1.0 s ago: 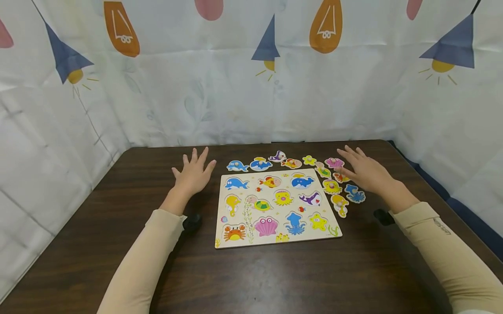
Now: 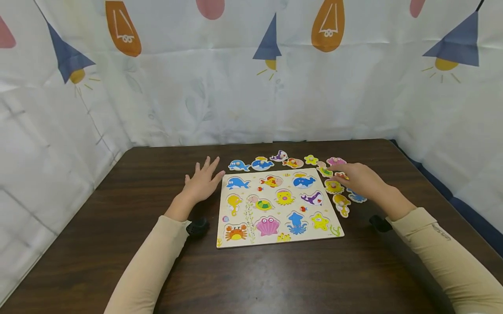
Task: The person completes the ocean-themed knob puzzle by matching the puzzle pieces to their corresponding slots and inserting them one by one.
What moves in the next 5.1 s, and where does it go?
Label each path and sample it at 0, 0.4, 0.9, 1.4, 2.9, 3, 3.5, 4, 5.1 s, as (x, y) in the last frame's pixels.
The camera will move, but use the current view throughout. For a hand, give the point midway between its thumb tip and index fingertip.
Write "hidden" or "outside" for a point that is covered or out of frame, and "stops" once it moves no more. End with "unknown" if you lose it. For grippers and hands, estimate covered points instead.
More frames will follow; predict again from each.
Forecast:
yellow octopus puzzle piece: (334, 187) (334, 187) (334, 187) (334, 186) (332, 182) (331, 182) (324, 180) (310, 186) (285, 195)
left hand: (212, 165) (217, 175) unknown
right hand: (326, 175) (327, 180) (325, 184) (325, 185) (325, 182) (324, 181) (317, 181) (301, 188) (277, 195)

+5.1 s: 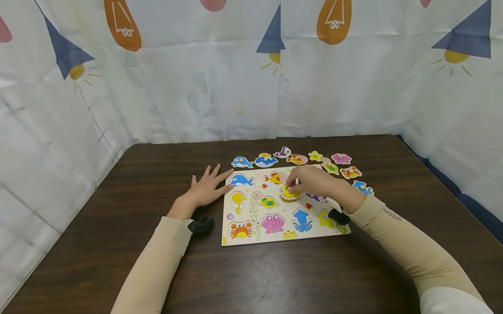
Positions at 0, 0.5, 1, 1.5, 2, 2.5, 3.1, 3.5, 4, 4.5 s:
right hand: (281, 192) (279, 196) (279, 196) (279, 196) (294, 186) (319, 185) (337, 200) stops

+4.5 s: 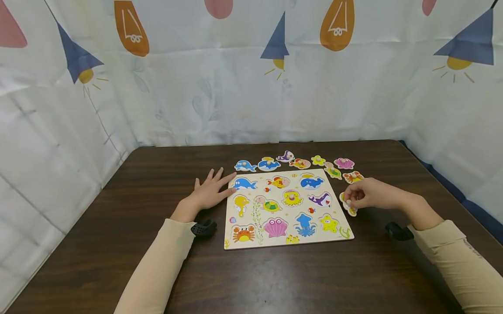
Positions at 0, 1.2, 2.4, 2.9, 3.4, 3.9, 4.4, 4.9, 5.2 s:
yellow seahorse puzzle piece: (348, 204) (314, 193) (270, 197) (251, 200) (242, 205) stops
right hand: (343, 207) (307, 195) (261, 197) (241, 201) (232, 206) (229, 208) stops

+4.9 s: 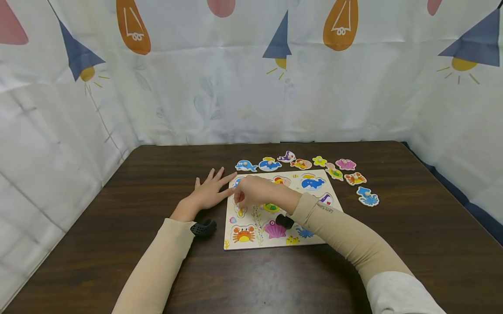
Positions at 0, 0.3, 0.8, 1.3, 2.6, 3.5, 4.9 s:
right hand: (229, 209) (228, 209) (236, 197) (254, 188) (339, 178) (362, 195) (355, 195)

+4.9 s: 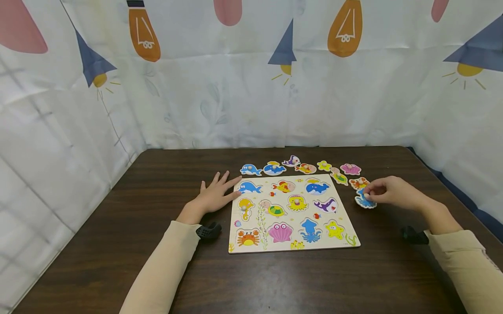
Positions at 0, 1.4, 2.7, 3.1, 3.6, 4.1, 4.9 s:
blue squid puzzle piece: (365, 199) (312, 224) (312, 227) stops
right hand: (359, 199) (306, 224) (305, 229) stops

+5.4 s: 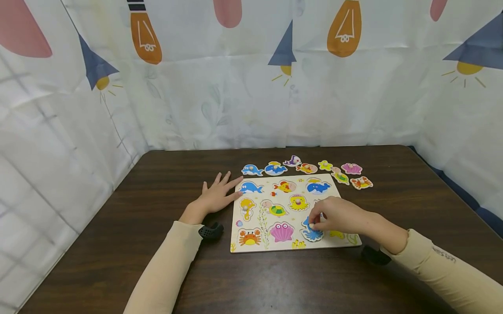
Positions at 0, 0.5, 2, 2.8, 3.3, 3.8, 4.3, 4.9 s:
right hand: (304, 231) (304, 231) (303, 232) (320, 201) (348, 173) (354, 177) (358, 184) (357, 184)

